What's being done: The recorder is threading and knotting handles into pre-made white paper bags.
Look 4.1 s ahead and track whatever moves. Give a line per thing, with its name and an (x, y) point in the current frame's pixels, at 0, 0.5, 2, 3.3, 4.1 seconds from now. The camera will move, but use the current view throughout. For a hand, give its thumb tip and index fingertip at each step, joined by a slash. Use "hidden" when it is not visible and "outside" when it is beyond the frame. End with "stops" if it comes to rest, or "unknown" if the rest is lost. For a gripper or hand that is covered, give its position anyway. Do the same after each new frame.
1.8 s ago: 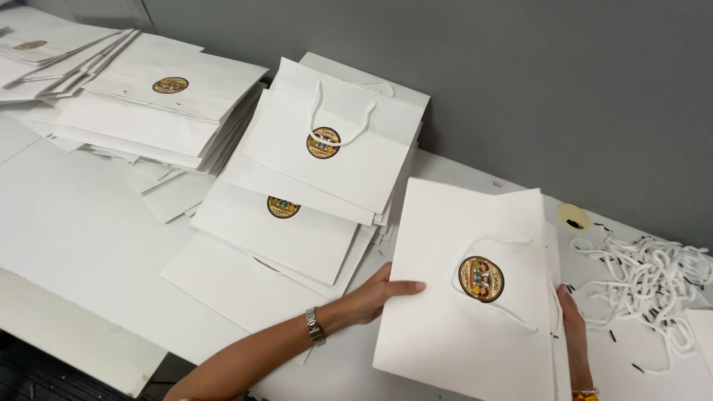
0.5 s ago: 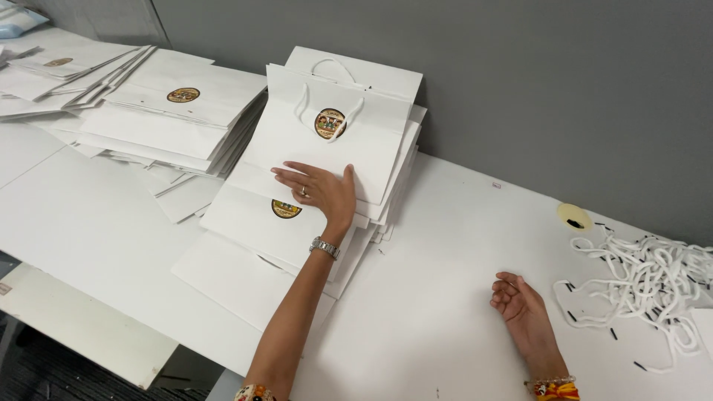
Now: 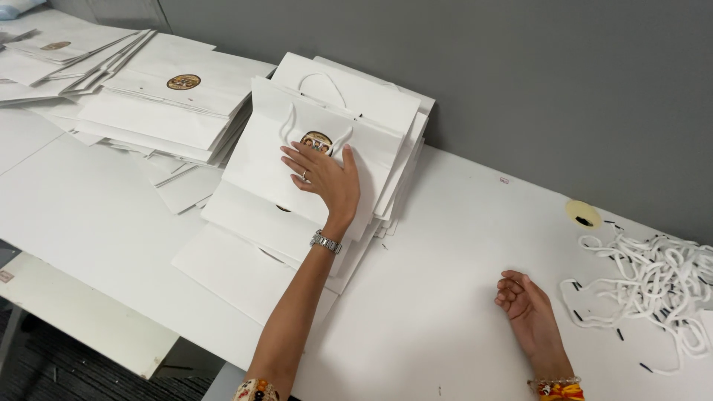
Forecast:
white paper bag with round logo: (315, 167) (285, 226) (294, 232) stops
white paper bag with round logo: (177, 90) (177, 90) (174, 89) outside (485, 359)
left hand: (350, 148)/(293, 146) (302, 165)/(247, 173) (178, 89)/(164, 103) outside (473, 311)/(468, 303)
right hand: (525, 276)/(504, 276) (525, 272)/(505, 272) (551, 272)/(531, 272) (531, 265)/(512, 263) (632, 304)/(610, 292)

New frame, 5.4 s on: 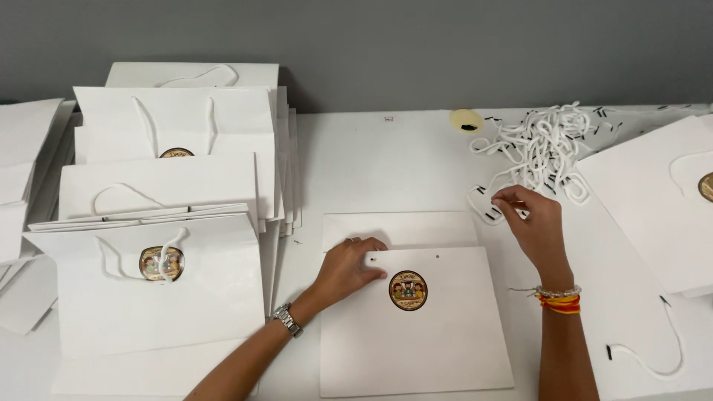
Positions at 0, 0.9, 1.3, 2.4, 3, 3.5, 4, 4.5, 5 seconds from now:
white paper bag with round logo: (412, 309) (414, 305) (411, 305) (402, 320) (404, 323) (406, 327) (406, 325) (409, 327) (411, 334)
white cord handle with black tips: (490, 206) (589, 205) (446, 255) (430, 259) (430, 262) (418, 281) (505, 325) (432, 337) (425, 338)
left hand: (384, 278)/(381, 252) (375, 253)/(384, 249) (370, 248)/(379, 248) (364, 273)/(370, 272) (352, 268)/(357, 273) (358, 306)/(355, 293) (356, 298)/(352, 288) (381, 288)/(384, 278) (422, 267)/(433, 270)
right hand: (501, 197)/(502, 193) (604, 188)/(596, 187) (438, 234)/(437, 233) (373, 285)/(378, 278) (372, 294)/(378, 288) (393, 320)/(398, 319) (679, 324)/(677, 340) (464, 310)/(459, 335) (443, 288)/(439, 278)

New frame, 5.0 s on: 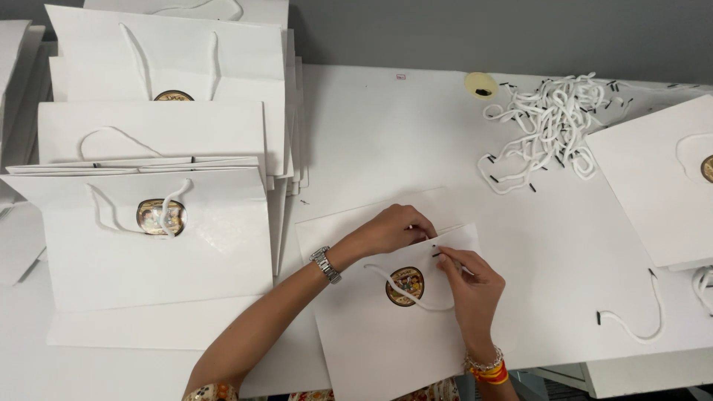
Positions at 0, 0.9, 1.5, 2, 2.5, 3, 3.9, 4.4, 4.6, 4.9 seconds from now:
white paper bag with round logo: (405, 301) (405, 303) (406, 307) (400, 310) (396, 272) (392, 268) (402, 263) (397, 257) (396, 257) (383, 258)
white cord handle with black tips: (421, 305) (426, 303) (458, 318) (408, 329) hidden hidden hidden hidden hidden hidden
white cord handle with black tips: hidden hidden hidden hidden hidden hidden (487, 168) (478, 123) (438, 191) (472, 261)
left hand: (421, 235)/(431, 238) (413, 237)/(416, 238) (426, 248)/(416, 245) (415, 294)/(403, 263) (398, 319)/(426, 293) (389, 299)/(402, 276) (376, 250)/(355, 260) (359, 235)/(362, 235) (347, 234)/(355, 218) (337, 233)/(341, 209)
right hand: (443, 257)/(440, 247) (444, 260)/(448, 253) (481, 310)/(479, 313) (413, 374)/(418, 356) (395, 327)/(408, 308) (451, 301)/(467, 277) (488, 148)/(486, 138) (481, 113)/(479, 109) (456, 168)/(458, 167) (508, 217)/(518, 232)

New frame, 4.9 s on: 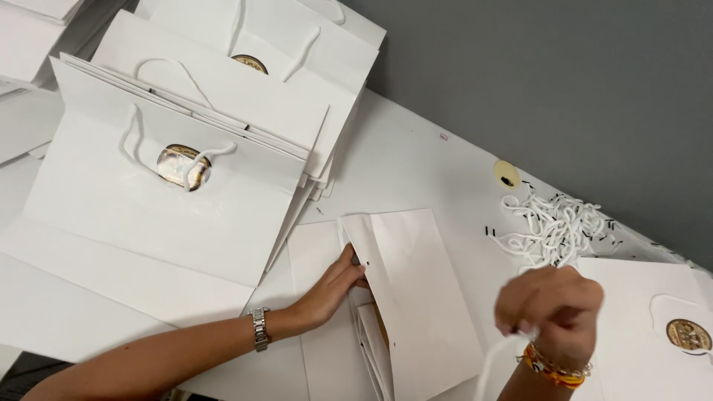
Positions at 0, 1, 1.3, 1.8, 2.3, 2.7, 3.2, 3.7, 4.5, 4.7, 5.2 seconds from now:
white cord handle with black tips: (496, 356) (400, 314) (397, 316) (403, 297) (438, 271) (411, 279) (415, 281) (408, 277) (430, 242) (452, 239) (512, 269)
left hand: (362, 265)/(370, 243) (361, 265)/(370, 250) (360, 264)/(371, 246) (361, 268)/(369, 287) (366, 273)/(353, 298) (365, 271)/(361, 249) (361, 272)/(362, 247) (357, 269)/(364, 271) (361, 267)/(356, 294) (362, 272)/(355, 295) (372, 317)/(378, 300)
right hand: (547, 331)/(553, 350) (375, 257)/(371, 255) (371, 255)/(371, 255) (385, 262)/(382, 256) (440, 232)/(439, 227) (382, 255)/(384, 255) (389, 262)/(387, 262) (365, 259)/(371, 261) (423, 231)/(430, 237) (441, 225)/(445, 232) (645, 272)/(634, 275)

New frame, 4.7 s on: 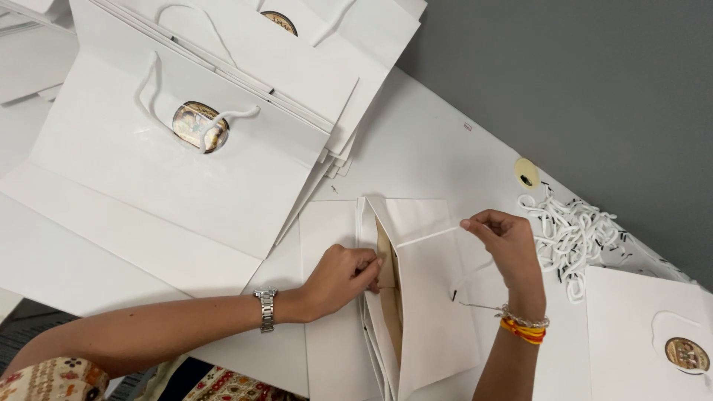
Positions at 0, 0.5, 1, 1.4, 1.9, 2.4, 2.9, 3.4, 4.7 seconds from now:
white paper bag with round logo: (397, 303) (401, 291) (397, 304) (391, 299) (398, 287) (394, 283) (394, 281) (390, 279) (383, 288)
white cord handle with black tips: (474, 239) (528, 276) (465, 290) (407, 302) (406, 280) (405, 276) (407, 276) (448, 282) (453, 281)
left hand: (379, 262)/(369, 283) (383, 308)/(391, 291) (386, 315)/(399, 311) (388, 331)/(394, 319) (390, 333)/(396, 315) (390, 327)/(398, 313) (387, 326)/(388, 323) (388, 333)/(376, 323) (390, 330)/(413, 294)
right hand: (465, 224)/(467, 231) (671, 299)/(658, 300) unknown

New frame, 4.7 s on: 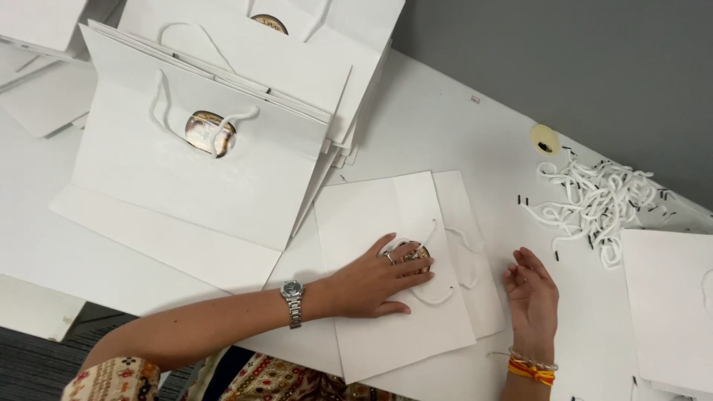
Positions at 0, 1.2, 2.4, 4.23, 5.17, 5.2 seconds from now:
white paper bag with round logo: (399, 273) hidden (308, 24) (298, 43) stops
white paper bag with round logo: (39, 20) (39, 20) (39, 20) (576, 131) (485, 342) (484, 342)
white cord handle with black tips: (432, 301) hidden (326, 27) (320, 60) stops
white cord handle with black tips: (468, 258) hidden hidden outside hidden hidden
left hand: (409, 313)/(429, 275) (421, 285)/(403, 259) (434, 254)/(444, 223) (390, 230)/(401, 195) (429, 300)/(435, 260) (428, 304)/(437, 262)

